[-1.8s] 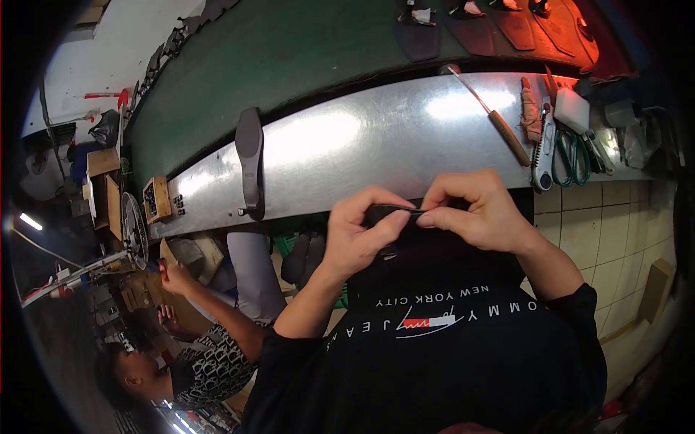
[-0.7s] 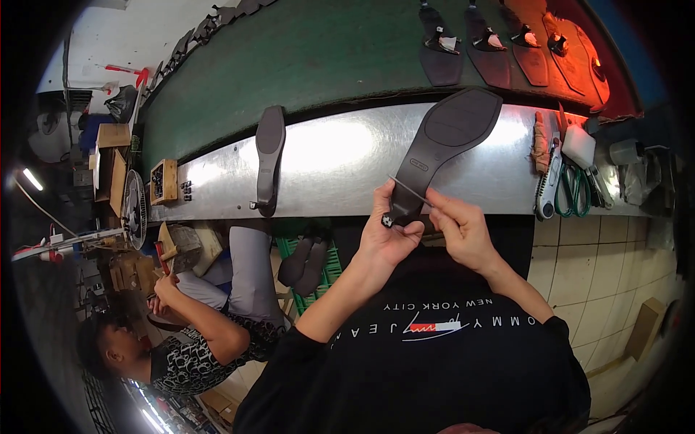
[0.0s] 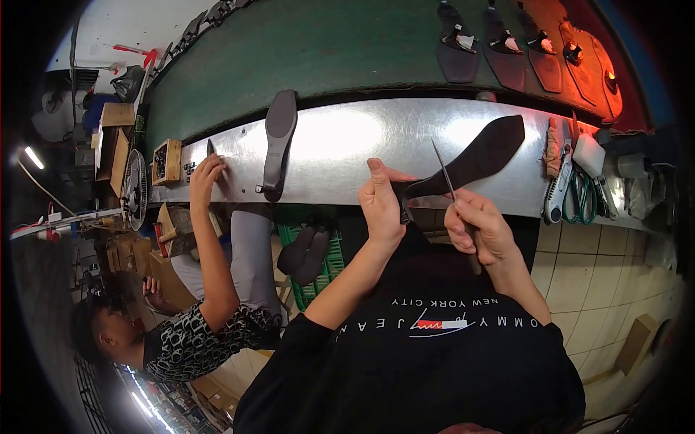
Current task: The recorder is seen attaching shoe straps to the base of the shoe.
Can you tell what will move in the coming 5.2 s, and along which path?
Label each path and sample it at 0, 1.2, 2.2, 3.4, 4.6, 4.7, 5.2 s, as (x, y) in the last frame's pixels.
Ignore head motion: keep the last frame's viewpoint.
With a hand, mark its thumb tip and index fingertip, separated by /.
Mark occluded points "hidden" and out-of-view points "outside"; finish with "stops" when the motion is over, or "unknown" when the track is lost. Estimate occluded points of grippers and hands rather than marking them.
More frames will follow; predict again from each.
wooden-handled metal file: (458, 208) (432, 218) (416, 190) (520, 127) (523, 148) stops
black heeled shoe sole: (462, 168) (418, 118) (392, 134) (297, 133) stops
black heeled shoe sole: (457, 48) (457, 48) (457, 48) (453, 27) (446, 202) stops
left hand: (368, 163)/(409, 186) (365, 145)/(421, 169) (366, 171)/(371, 163) (443, 41)/(440, 29) (406, 201)/(407, 172) stops
right hand: (456, 203)/(436, 191) (436, 225)/(436, 223) (414, 203)/(407, 174) (522, 139)/(525, 117) (462, 228)/(458, 190) stops

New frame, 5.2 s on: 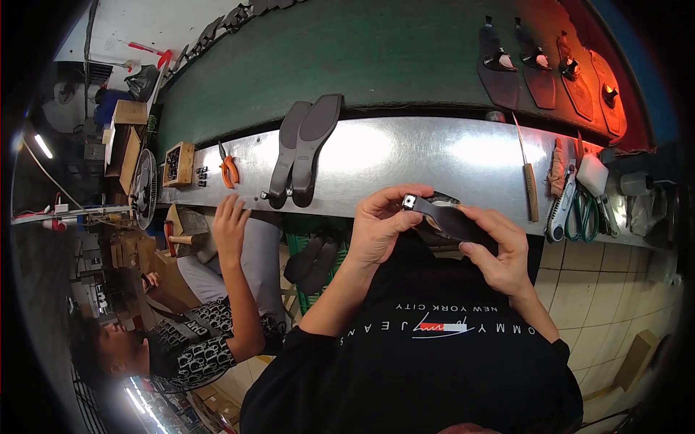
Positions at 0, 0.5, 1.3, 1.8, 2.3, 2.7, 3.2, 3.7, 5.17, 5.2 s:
wooden-handled metal file: (528, 168) (528, 168) (528, 168) (528, 168) (528, 168) (528, 168) (528, 168) (528, 168) (519, 158) (515, 160)
black heeled shoe sole: (456, 221) (456, 222) (463, 226) (463, 223) (463, 227) (465, 227) (468, 227) (460, 237) (413, 152) (411, 152)
left hand: (418, 218)/(419, 190) (417, 224)/(420, 196) (420, 235)/(439, 211) (420, 228)/(438, 192) (425, 221)/(435, 192) (424, 222)/(436, 190) (427, 215)/(436, 186) (425, 217)/(441, 216) (372, 190)/(386, 184) (375, 189)/(389, 183)
right hand: (467, 245)/(464, 209) (470, 242)/(464, 207) (464, 244)/(456, 214) (462, 236)/(457, 227) (455, 255)/(453, 236) (452, 249)/(456, 236) (454, 254)/(459, 241) (458, 245)/(468, 241) (513, 172)/(518, 151) (511, 174)/(514, 154)

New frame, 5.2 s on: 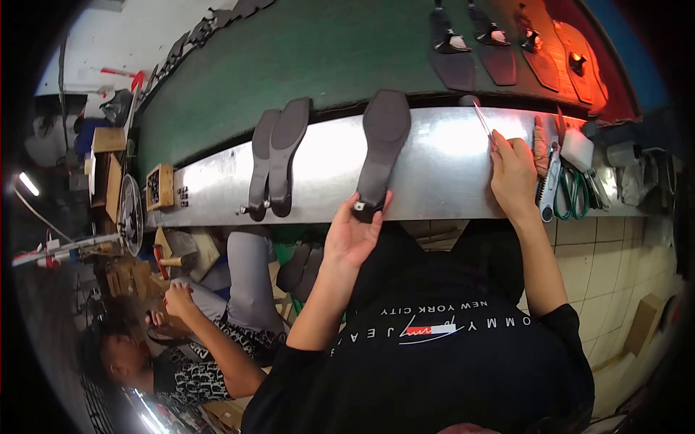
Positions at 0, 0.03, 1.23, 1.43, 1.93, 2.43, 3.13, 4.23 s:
wooden-handled metal file: (494, 141) (490, 143) (422, 228) (444, 213) (401, 241) (409, 217) (396, 262) (460, 154)
black heeled shoe sole: (381, 150) (380, 150) (451, 170) (441, 162) (446, 171) (357, 137) (387, 153) (249, 154)
left hand: (347, 193)/(361, 185) (351, 191)/(365, 183) (343, 181)/(386, 198) (328, 186)/(378, 198) (310, 186)/(374, 192) (342, 171)/(384, 174) (350, 162)/(402, 178) (228, 169)/(232, 163)
right hand: (491, 156)/(492, 133) (488, 158)/(489, 137) (420, 226)/(405, 206) (446, 207)/(422, 206) (422, 245)/(410, 240) (421, 224)/(419, 221) (415, 265)/(409, 264) (469, 170)/(455, 149)

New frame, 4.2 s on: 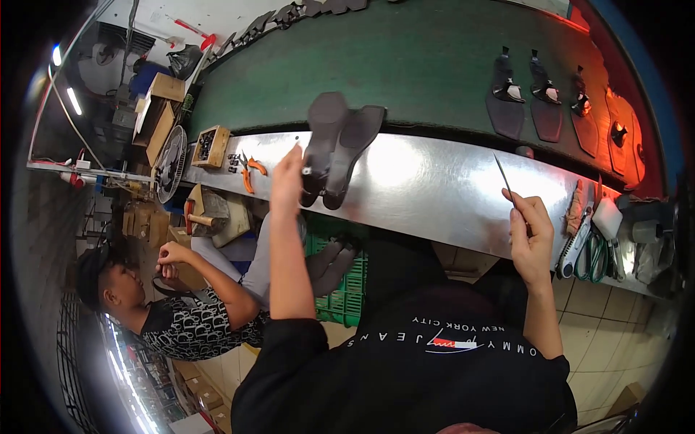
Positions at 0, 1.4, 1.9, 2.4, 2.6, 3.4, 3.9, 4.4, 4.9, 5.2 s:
wooden-handled metal file: (513, 199) (552, 207) stops
black heeled shoe sole: (505, 100) (523, 192) (506, 229) (489, 247) (489, 247) (490, 247) (491, 252) (492, 248) (488, 249) (484, 252)
left hand: (299, 148)/(302, 144) (507, 178)/(504, 157) (455, 238)/(458, 214) (451, 245)/(455, 219) (453, 245)/(457, 219) (448, 252)/(457, 226) (442, 256)/(465, 238) (448, 246)/(471, 223) (449, 248)/(467, 223) (448, 246)/(464, 225)
right hand: (516, 214)/(510, 193) (573, 210)/(573, 193) (501, 263)/(526, 246) (487, 276)/(497, 237) (487, 273)/(496, 238) (491, 271)/(494, 238) (485, 270)/(488, 241) (487, 259)/(489, 234) (481, 264)/(476, 255) (475, 277)/(473, 263)

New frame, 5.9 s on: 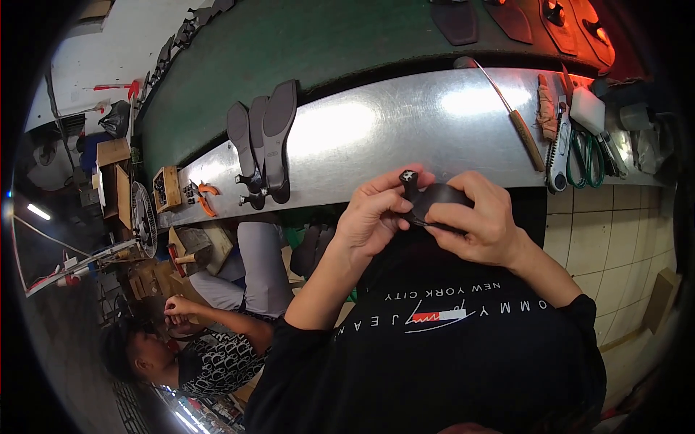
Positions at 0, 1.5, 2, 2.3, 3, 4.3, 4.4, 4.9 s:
wooden-handled metal file: (514, 115) (514, 115) (514, 115) (499, 95) (427, 189) (413, 200) (413, 210) (423, 186)
black heeled shoe sole: (443, 201) (433, 206) (411, 176) (390, 125) (424, 135) (439, 154) (440, 146) (369, 125)
left hand: (402, 205)/(418, 168) (412, 204)/(415, 200) (357, 188)/(359, 177) (347, 169)/(354, 158) (379, 161)/(391, 168) (297, 188)/(380, 173) (296, 169)/(370, 168) (340, 145)/(389, 154)
right hand: (438, 224)/(436, 213) (439, 211)/(441, 200) (462, 142)/(455, 122) (505, 110)/(499, 91) (434, 196)/(421, 166) (427, 209)/(416, 201) (426, 219)/(415, 211) (431, 196)/(431, 193)

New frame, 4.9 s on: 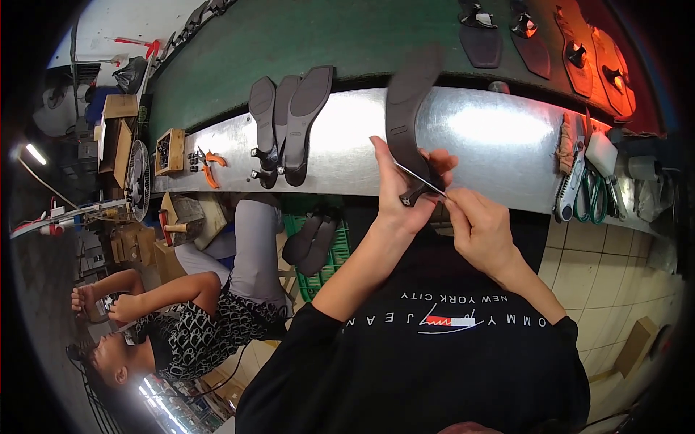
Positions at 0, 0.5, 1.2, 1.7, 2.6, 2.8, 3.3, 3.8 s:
wooden-handled metal file: (443, 194) (415, 243) (463, 195) (498, 155) (510, 176) (504, 167) (508, 163) (532, 124)
black heeled shoe sole: (405, 125) (413, 119) (425, 130) (408, 130) (368, 113) (336, 113) (268, 119) (274, 118)
left hand: (371, 138)/(419, 156) (371, 132)/(418, 158) (406, 141)/(440, 139) (436, 162)/(439, 136) (416, 163)/(408, 127) (351, 145)/(366, 117) (242, 150)/(243, 143) (443, 41)/(423, 22)
right hand: (452, 205)/(453, 202) (429, 251)/(429, 249) (437, 191)/(431, 166) (494, 163)/(483, 136) (513, 167)/(491, 140) (508, 162)/(486, 138) (509, 152)/(491, 137) (537, 132)/(535, 118)

